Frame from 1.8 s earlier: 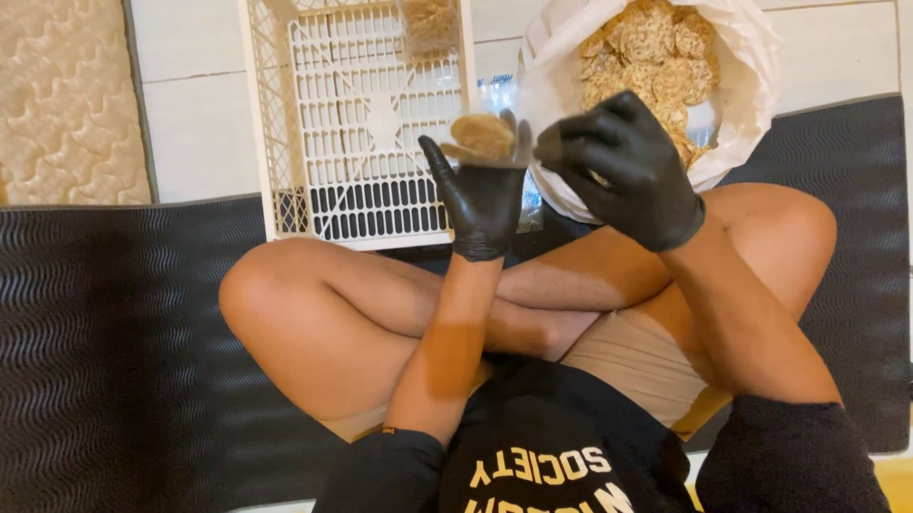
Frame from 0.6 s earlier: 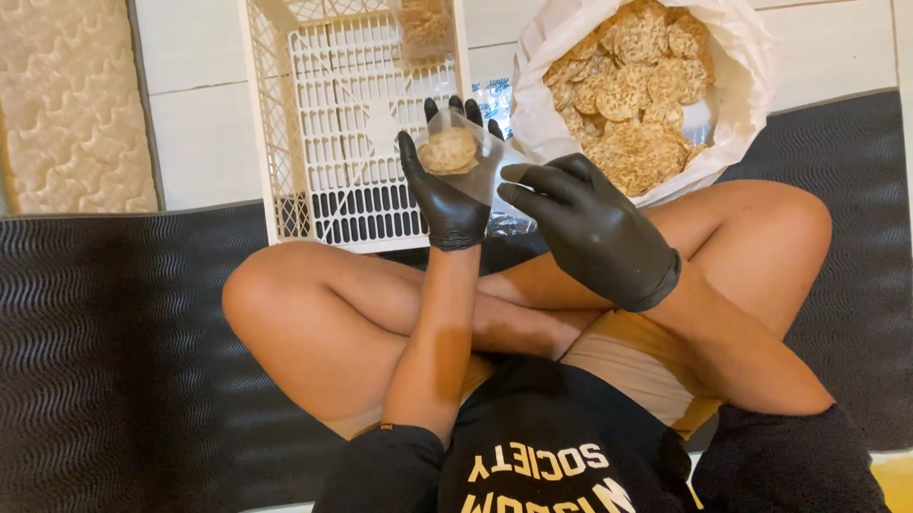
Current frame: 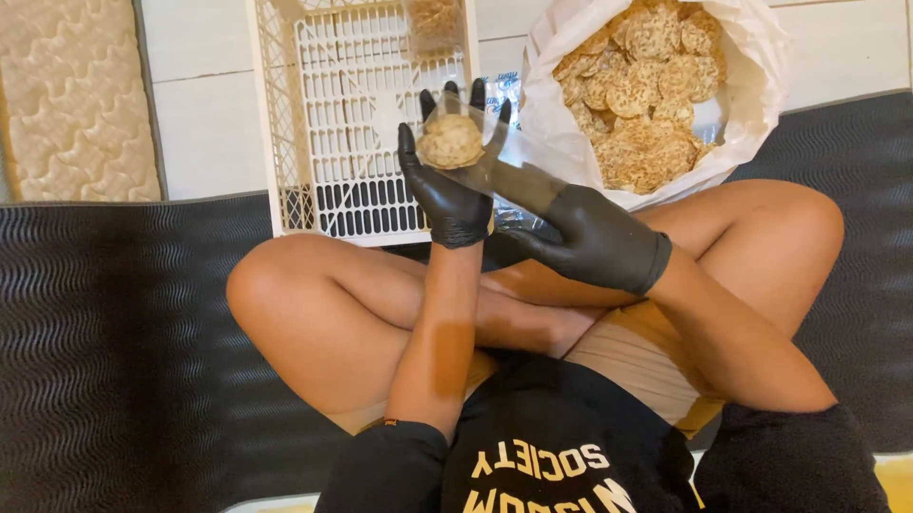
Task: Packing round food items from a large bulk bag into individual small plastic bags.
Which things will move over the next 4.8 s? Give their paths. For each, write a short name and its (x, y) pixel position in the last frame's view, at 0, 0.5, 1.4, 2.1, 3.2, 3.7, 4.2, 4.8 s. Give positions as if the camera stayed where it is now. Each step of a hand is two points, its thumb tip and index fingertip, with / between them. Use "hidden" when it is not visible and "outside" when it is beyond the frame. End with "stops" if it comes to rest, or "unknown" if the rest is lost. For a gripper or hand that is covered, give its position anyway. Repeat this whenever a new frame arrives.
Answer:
small clear plastic bag of round crackers: (474, 151) (486, 148) (487, 156) (485, 163) (491, 149) (492, 143) (481, 150) (478, 154)
left hand: (382, 121)/(438, 93) (399, 106)/(458, 85) (415, 111)/(466, 101) (417, 123)/(462, 108) (394, 133)/(442, 114) (398, 130)/(453, 106) (376, 112)/(435, 89) (432, 113)/(451, 107)
right hand: (512, 236)/(486, 169) (513, 203)/(482, 172) (488, 233)/(479, 155) (505, 214)/(482, 187) (532, 170)/(506, 152) (536, 167)/(502, 143) (517, 209)/(491, 178) (504, 217)/(474, 156)

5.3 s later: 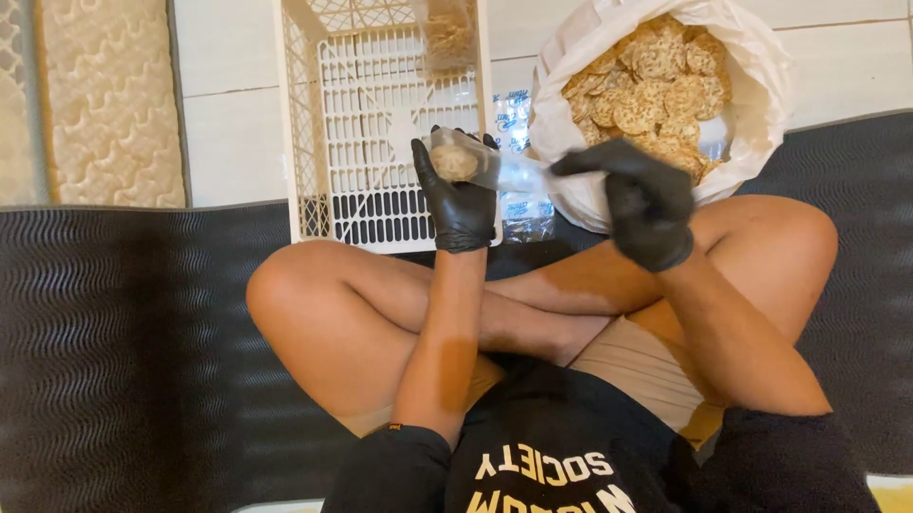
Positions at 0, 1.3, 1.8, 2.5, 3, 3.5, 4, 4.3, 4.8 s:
small clear plastic bag of round crackers: (478, 162) (467, 160) (469, 159) (464, 144) (472, 149) (510, 156) (530, 151) (519, 147) (507, 160)
round tan cracker: hidden (652, 89) (668, 90) (641, 75) (552, 150) (518, 154) (521, 146) (500, 144) (483, 151)
left hand: (410, 144)/(439, 130) (422, 140)/(445, 138) (422, 139)/(448, 135) (395, 144)/(442, 122) (387, 133)/(428, 122) (420, 150)/(454, 128) (473, 137)/(495, 134) (450, 145)/(477, 128) (436, 138)/(479, 115)
right hand: (603, 175)/(577, 152) (673, 84)/(674, 81) (700, 74)/(704, 71) (661, 99)/(673, 83) (584, 142)/(584, 141) (556, 163)/(564, 156) (556, 157)/(567, 153) (581, 149)/(564, 146) (571, 157)/(543, 167)

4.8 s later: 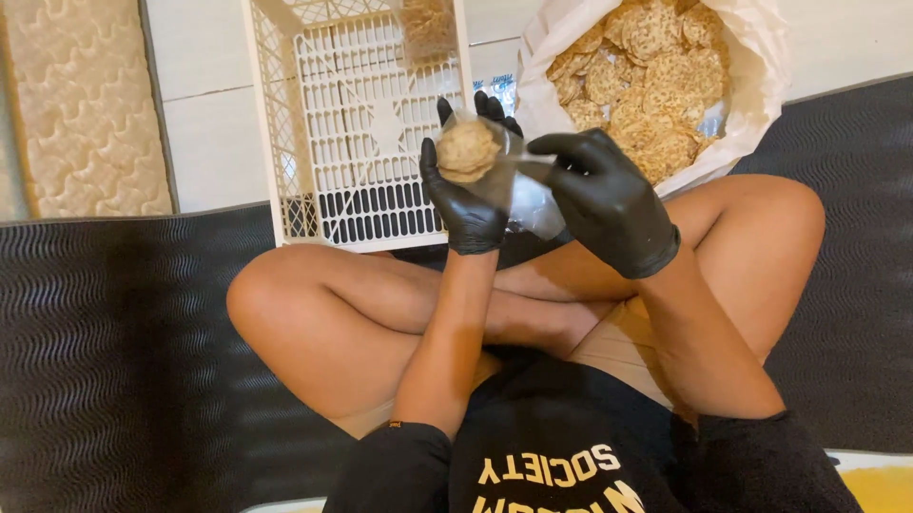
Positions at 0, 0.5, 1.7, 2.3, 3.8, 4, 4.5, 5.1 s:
small clear plastic bag of round crackers: (488, 158) (490, 155) (490, 162) (487, 160) (469, 159) (470, 160) (472, 158) (471, 171)
left hand: (416, 136)/(460, 109) (404, 155)/(459, 118) (404, 124)/(463, 113) (404, 139)/(446, 120) (410, 141)/(464, 112) (407, 139)/(466, 112) (416, 141)/(469, 106) (463, 118)/(485, 130)
right hand: (550, 156)/(521, 168) (559, 184)/(547, 171) (510, 228)/(486, 179) (514, 219)/(484, 179) (700, 149)/(646, 152) (707, 136)/(656, 139) (635, 97)/(626, 83) (698, 63)/(720, 41)

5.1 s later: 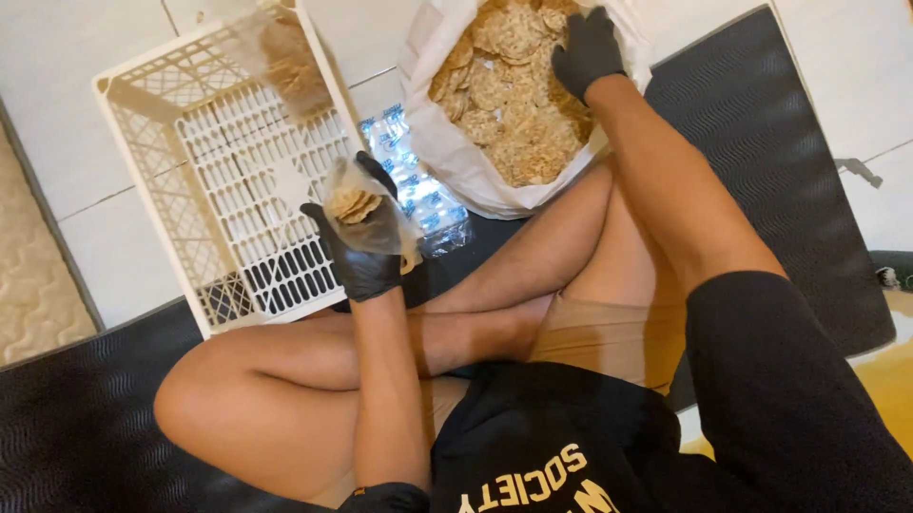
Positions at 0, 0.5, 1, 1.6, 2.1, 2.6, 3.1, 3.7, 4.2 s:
small clear plastic bag of round crackers: (364, 211) (378, 224) (374, 210) (363, 215) stops
round tan cracker: hidden hidden hidden hidden (493, 47) (490, 53) (483, 55) (468, 82) (468, 82)
left hand: (342, 161)/(361, 170) (318, 220)/(354, 179) (395, 216)/(360, 172) (294, 206)/(333, 164) (293, 205)/(334, 159) (294, 203)/(334, 157) (296, 205)/(333, 164) stops
right hand: (559, 49)/(572, 24) (499, 49)/outside (506, 82)/(507, 60) (509, 106)/(510, 114) (504, 105)/(515, 64) (493, 58)/(489, 26) (491, 43)/(487, 24) (521, 91)/(513, 52) (546, 83)/(541, 50)

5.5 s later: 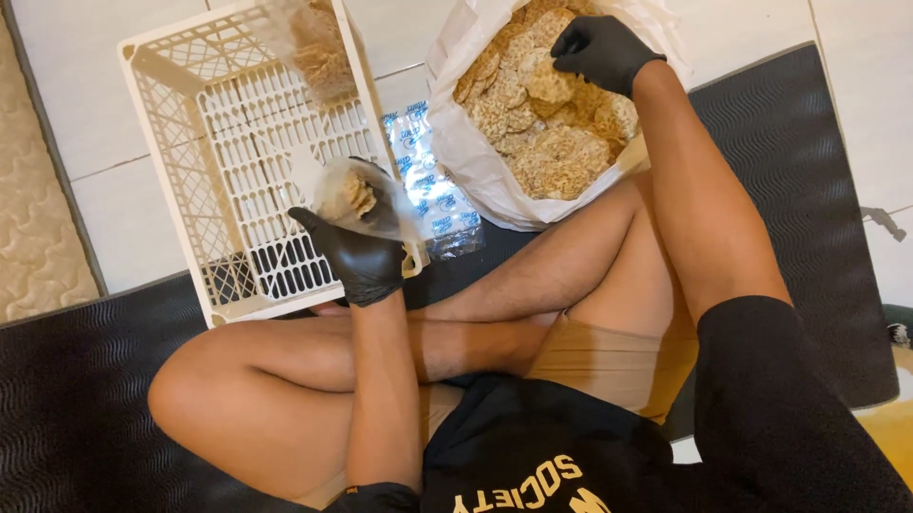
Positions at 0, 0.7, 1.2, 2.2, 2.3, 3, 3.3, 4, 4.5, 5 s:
small clear plastic bag of round crackers: (365, 201) (347, 190) (333, 186) (336, 198) (337, 197) (336, 200) (340, 198) (360, 195) stops
round tan cracker: (551, 83) (543, 85) (410, 175) (366, 212) (365, 215) (371, 208) (366, 210) (364, 204) stops
left hand: (293, 210)/(341, 166) (285, 219)/(345, 168) (269, 220)/(296, 186) (262, 211)/(287, 149) (266, 210)/(291, 148) (238, 212)/(302, 151) (268, 208)/(297, 156) (296, 190)/(317, 153) (301, 185)/(321, 151) (312, 194)/(313, 163)
right hand: (560, 64)/(560, 57) (533, 70)/(532, 63) (440, 171)/(435, 160) (393, 203)/(388, 205) (394, 211)/(388, 212) (379, 212)/(377, 221) (412, 196)/(397, 202) (550, 115)/(548, 96) (527, 98)/(523, 69) (572, 79)/(564, 55)

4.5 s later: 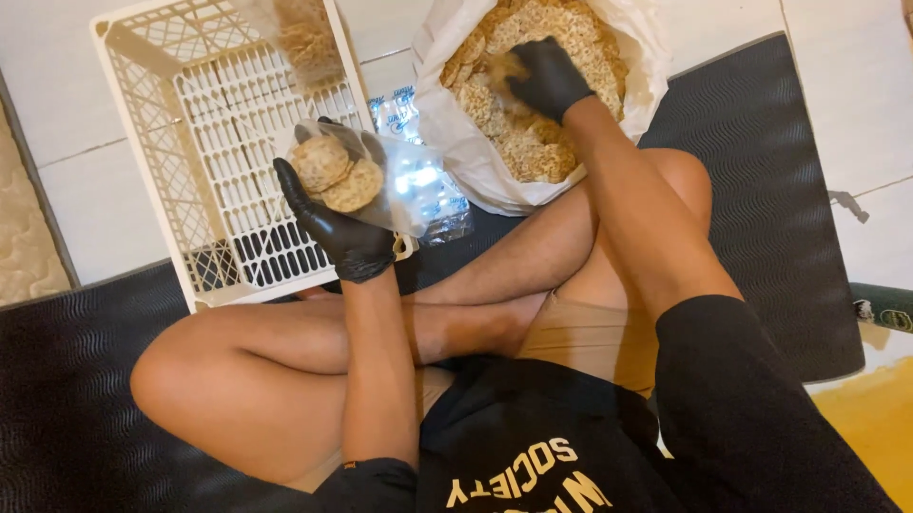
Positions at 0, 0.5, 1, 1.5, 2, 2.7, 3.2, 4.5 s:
small clear plastic bag of round crackers: (349, 172) (348, 172) (351, 173) (349, 174) (352, 173) (329, 177) (338, 173) (346, 179)
round tan cracker: hidden hidden hidden (554, 35) (531, 56) (479, 92) (424, 174) (378, 201)
left hand: (282, 168)/(302, 131) (294, 178)/(294, 146) (347, 176)/(292, 159) (296, 179)/(301, 148) (295, 167)/(316, 135) (287, 164)/(283, 139) (276, 165)/(302, 136) (248, 179)/(324, 128)
right hand: (513, 80)/(508, 50) (558, 61)/(549, 36) (516, 97)/(493, 70) (563, 28)/(568, 6) (543, 43)/(545, 27) (503, 86)/(504, 73) (453, 157)/(443, 164) (400, 206)/(406, 202)

